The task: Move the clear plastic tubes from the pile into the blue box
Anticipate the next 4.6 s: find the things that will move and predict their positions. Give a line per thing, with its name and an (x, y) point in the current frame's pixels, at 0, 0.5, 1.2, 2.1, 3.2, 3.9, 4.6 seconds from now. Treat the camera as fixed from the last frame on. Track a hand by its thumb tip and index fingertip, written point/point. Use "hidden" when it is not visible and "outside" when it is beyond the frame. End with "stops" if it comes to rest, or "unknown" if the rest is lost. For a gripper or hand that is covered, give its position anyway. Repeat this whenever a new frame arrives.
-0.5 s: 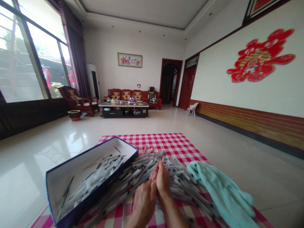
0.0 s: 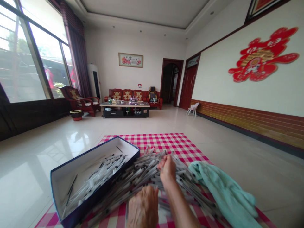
clear plastic pen tube: (164, 160) (162, 169) (150, 187) (154, 179) (157, 175) stops
left hand: (153, 188)/(153, 198) (113, 164)/(112, 167) (143, 169)/(145, 169) (146, 181)/(148, 187) (144, 177)/(145, 183) (144, 177)/(144, 188) (144, 176)/(143, 188)
right hand: (166, 151)/(164, 160) (164, 159)/(162, 161) (150, 184)/(144, 193) (155, 172)/(152, 176) (153, 175)/(152, 175) stops

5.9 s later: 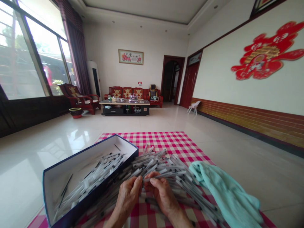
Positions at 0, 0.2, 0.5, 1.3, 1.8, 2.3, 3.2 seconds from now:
clear plastic pen tube: (155, 177) (155, 177) (155, 176) (158, 176) (156, 176) (163, 173) (156, 175)
left hand: (141, 176)/(141, 191) (143, 177)/(144, 185) (139, 175)/(137, 189) (109, 165)/(111, 159) (143, 180)/(145, 185) (121, 168)/(122, 171) (145, 182)/(145, 190)
right hand: (152, 179)/(151, 177) (152, 178)/(151, 176) (152, 178)/(151, 176) (153, 177)/(152, 174) (153, 177)/(152, 175) (160, 173)/(158, 169) (150, 178)/(149, 177)

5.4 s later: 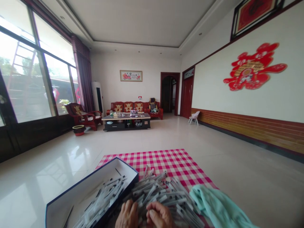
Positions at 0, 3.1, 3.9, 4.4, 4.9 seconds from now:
right hand: (152, 210)/(150, 210) (155, 197)/(153, 202) (154, 200)/(153, 202) stops

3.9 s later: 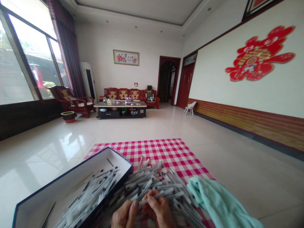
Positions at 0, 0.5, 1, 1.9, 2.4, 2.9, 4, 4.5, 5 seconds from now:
clear plastic pen tube: (155, 197) (155, 198) (154, 198) (160, 195) (153, 196) (142, 212) (145, 204) (144, 202) (144, 205)
right hand: (150, 196)/(148, 197) (150, 198)/(149, 197) (150, 198)/(149, 198) (152, 196)/(152, 194) (147, 204)/(142, 206) unknown

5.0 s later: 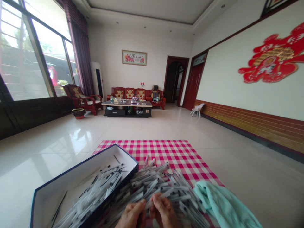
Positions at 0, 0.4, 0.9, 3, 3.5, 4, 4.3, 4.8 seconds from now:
clear plastic pen tube: (149, 204) (150, 202) (149, 203) (165, 193) (164, 199) (157, 188) hidden hidden
right hand: (156, 196)/(152, 200) (157, 194)/(153, 200) (157, 194)/(153, 199) (164, 197)/(158, 203) (169, 185)/(163, 189) (160, 193)/(152, 188) (161, 190)/(157, 185) (160, 192)/(157, 189)

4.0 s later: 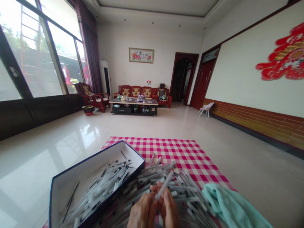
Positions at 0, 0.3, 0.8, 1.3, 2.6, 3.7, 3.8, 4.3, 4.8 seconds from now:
clear plastic pen tube: hidden hidden hidden hidden (155, 194) (136, 192) stops
left hand: (152, 201)/(155, 199) (113, 177)/(112, 183) (140, 192)/(144, 192) (144, 193)/(147, 198) (155, 202)/(155, 190) (150, 194)/(152, 192) (150, 192)/(151, 192) (149, 190)/(150, 192) (150, 190)/(150, 194)
right hand: (167, 191)/(158, 185) (168, 189)/(164, 183) (167, 190)/(163, 186) (164, 191)/(161, 188) (163, 191)/(157, 193) (159, 192)/(153, 198) (158, 192)/(155, 200) (157, 195)/(155, 195) (158, 193)/(155, 199)

